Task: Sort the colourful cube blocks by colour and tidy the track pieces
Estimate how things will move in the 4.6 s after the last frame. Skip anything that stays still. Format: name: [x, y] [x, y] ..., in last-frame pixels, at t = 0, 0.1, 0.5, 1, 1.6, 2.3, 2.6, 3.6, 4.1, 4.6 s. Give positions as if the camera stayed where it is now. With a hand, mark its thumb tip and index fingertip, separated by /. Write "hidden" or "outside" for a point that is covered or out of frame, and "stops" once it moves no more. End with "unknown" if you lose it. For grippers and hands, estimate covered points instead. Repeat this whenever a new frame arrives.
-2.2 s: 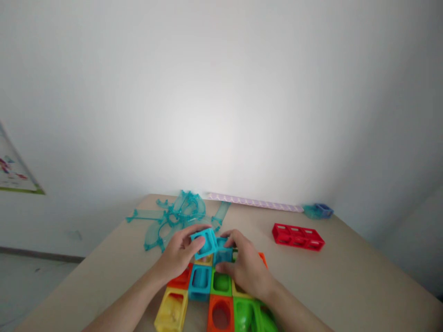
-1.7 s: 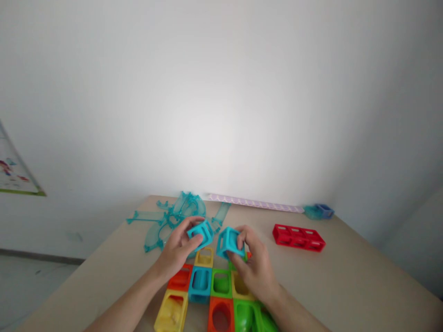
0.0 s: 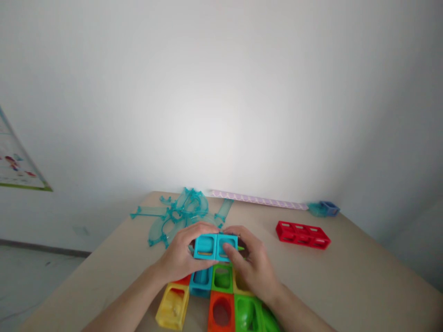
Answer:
light blue cube block: [205, 246] [204, 243] [197, 229] [199, 231] [188, 222] [200, 230] [198, 227] [198, 230] [193, 224] [196, 230]
light blue cube block: [227, 247] [226, 243] [217, 228] [218, 230] [208, 216] [219, 228] [216, 225] [216, 224] [212, 223] [217, 231]
light blue cube block: [201, 280] [201, 280] [201, 280] [193, 303] [197, 273] [203, 276] [206, 267] [217, 249] [244, 236] [238, 233]
orange cube block: [182, 280] [182, 280] [182, 280] [182, 273] [182, 264] [188, 270] stops
yellow cube block: [173, 306] [173, 306] [173, 306] [170, 299] [174, 296] [184, 305] [200, 300] [195, 293] stops
left hand: [217, 261]/[219, 235] [216, 256]/[216, 232] [211, 234]/[206, 220] [211, 236]/[205, 221] [199, 220]/[194, 211] [213, 233]/[206, 223] [210, 227]/[202, 220] [211, 228]/[204, 225] [203, 225]/[197, 212] [207, 243]/[203, 220]
right hand: [227, 245]/[225, 237] [230, 243]/[229, 232] [194, 291]/[197, 273] [200, 294]/[201, 294] [200, 280]/[197, 268] [208, 266]/[205, 269] [215, 262]/[210, 262] [224, 262]/[221, 244] [245, 237]/[238, 214] [245, 231]/[236, 218]

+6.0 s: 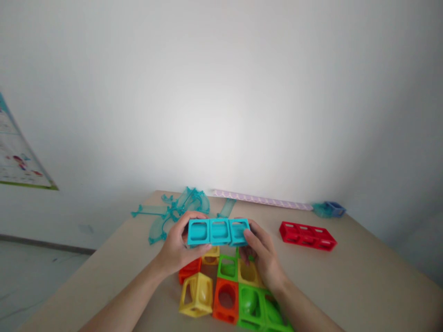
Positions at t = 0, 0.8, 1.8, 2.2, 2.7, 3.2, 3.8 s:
light blue cube block: [199, 231] [198, 235] [196, 242] [197, 238] [196, 239] [196, 241] [201, 234]
light blue cube block: [219, 231] [219, 235] [218, 246] [219, 238] [219, 240] [219, 242] [223, 235]
light blue cube block: [239, 231] [242, 238] [242, 250] [241, 240] [241, 243] [242, 245] [245, 235]
left hand: [210, 245]/[204, 221] [209, 251]/[207, 225] [208, 261]/[210, 233] [208, 255]/[208, 232] [207, 254]/[207, 235] [208, 258]/[209, 240] [215, 253]/[206, 208]
right hand: [245, 230]/[239, 231] [232, 250]/[239, 228] [227, 264]/[229, 234] [230, 255]/[242, 219] [227, 258]/[236, 230] [229, 259]/[236, 232] [234, 246]/[245, 218]

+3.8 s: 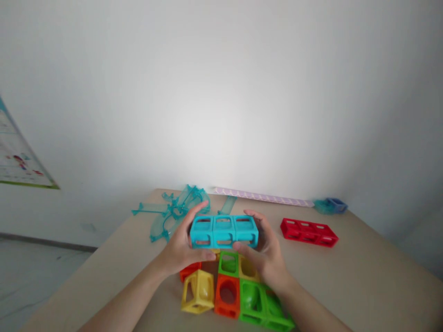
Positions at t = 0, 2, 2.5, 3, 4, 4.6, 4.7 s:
light blue cube block: [202, 231] hidden [309, 260] [310, 259] [307, 256] [309, 250] [309, 250]
light blue cube block: [224, 231] hidden [335, 264] [335, 264] [331, 260] [329, 255] [329, 255]
light blue cube block: [246, 231] hidden [366, 269] [363, 266] [359, 262] [351, 259] [351, 259]
left hand: [216, 250]/[206, 205] [208, 236]/[209, 214] [212, 241]/[215, 219] [212, 242]/[215, 219] [212, 243]/[213, 217] [206, 235]/[214, 236] [207, 236]/[215, 237]

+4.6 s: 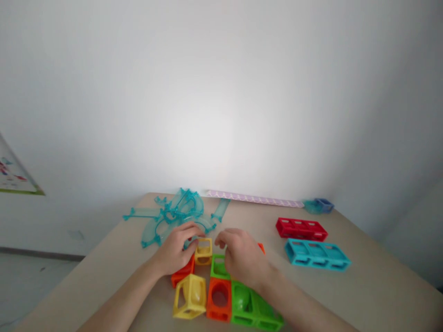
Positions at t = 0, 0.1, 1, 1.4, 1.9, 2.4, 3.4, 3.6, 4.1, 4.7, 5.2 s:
orange cube block: [261, 248] [261, 248] [261, 248] [261, 248] [258, 255] [254, 248] [202, 239] [202, 237] [202, 238] [202, 239] [191, 226]
orange cube block: [219, 299] [219, 299] [219, 299] [219, 299] [219, 299] [219, 299] [219, 299] [209, 303] [208, 306] [208, 303] [220, 226]
left hand: [199, 239]/[207, 240] [199, 239]/[208, 240] [202, 233]/[206, 234] [204, 241]/[209, 242] [204, 241]/[209, 244] [205, 242]/[209, 244] [207, 248]/[210, 220] [208, 246]/[209, 221] [210, 247]/[209, 224] [211, 249]/[210, 225] [198, 229]/[198, 215]
right hand: [232, 254]/[216, 250] [226, 255]/[211, 250] [213, 274]/[212, 279] [257, 254]/[249, 242] [259, 260]/[256, 257] [257, 253]/[261, 252] [213, 273]/[219, 264] [217, 301]/[219, 310] [210, 301]/[216, 304] [217, 300]/[223, 311] [224, 214]/[225, 225]

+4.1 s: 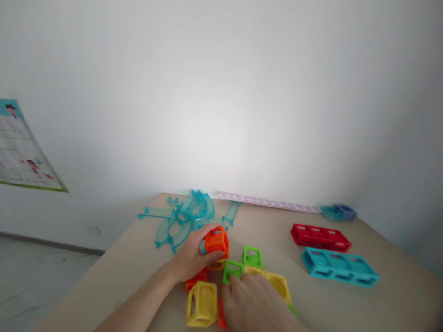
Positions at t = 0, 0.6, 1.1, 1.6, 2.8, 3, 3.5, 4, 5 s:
orange cube block: [217, 243] [217, 244] [206, 229] [202, 235] [198, 229] [199, 230] [200, 230] [204, 234] [192, 228]
orange cube block: [222, 314] [222, 311] [234, 231] [223, 234] [216, 225] [217, 227] [218, 228] [221, 234] [211, 227]
orange cube block: [196, 279] [196, 279] [196, 279] [196, 279] [205, 279] [208, 283] [206, 286] [205, 286] [233, 231]
yellow cube block: [202, 304] [202, 304] [202, 304] [202, 304] [221, 297] [226, 298] [221, 295] [222, 295] [225, 295]
left hand: [223, 252]/[221, 227] [224, 254]/[222, 229] [212, 232]/[210, 217] [216, 241]/[215, 222] [210, 226]/[207, 218] [212, 227]/[209, 219] [212, 228]/[210, 221] [216, 234]/[213, 226] [203, 227]/[204, 214]
right hand: [224, 308]/[230, 312] [231, 308]/[237, 320] [240, 219]/[240, 230] [225, 236]/[224, 237] [219, 318]/[223, 269] [228, 326]/[228, 271] [206, 310]/[208, 270] [207, 290]/[206, 281] [242, 220]/[233, 231]

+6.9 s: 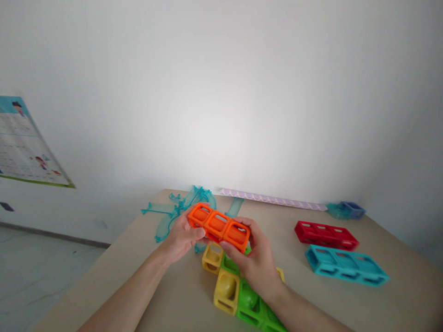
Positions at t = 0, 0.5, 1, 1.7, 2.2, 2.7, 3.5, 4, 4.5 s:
light blue cube block: [322, 260] [322, 260] [322, 260] [322, 260] [322, 260] [322, 260] [322, 259] [325, 257] [331, 259]
orange cube block: [199, 218] [200, 218] [198, 224] [200, 234] [200, 232] [327, 297] [352, 316] stops
orange cube block: [217, 226] [219, 226] [218, 231] [218, 238] [219, 236] [364, 314] outside stops
orange cube block: [237, 235] [240, 234] [241, 239] [242, 241] [239, 233] [395, 321] outside outside hidden
left hand: [207, 229]/[207, 207] [208, 230]/[207, 209] [206, 238]/[205, 206] [211, 238]/[212, 227] [210, 233]/[211, 221] [205, 230]/[216, 217] stops
right hand: [226, 242]/[233, 223] [227, 237]/[235, 222] [228, 240]/[233, 225] [228, 238]/[230, 228] [219, 248]/[219, 219] [370, 326]/[351, 286] [322, 243]/[316, 227] [329, 244]/[322, 228] [354, 283]/[359, 250]

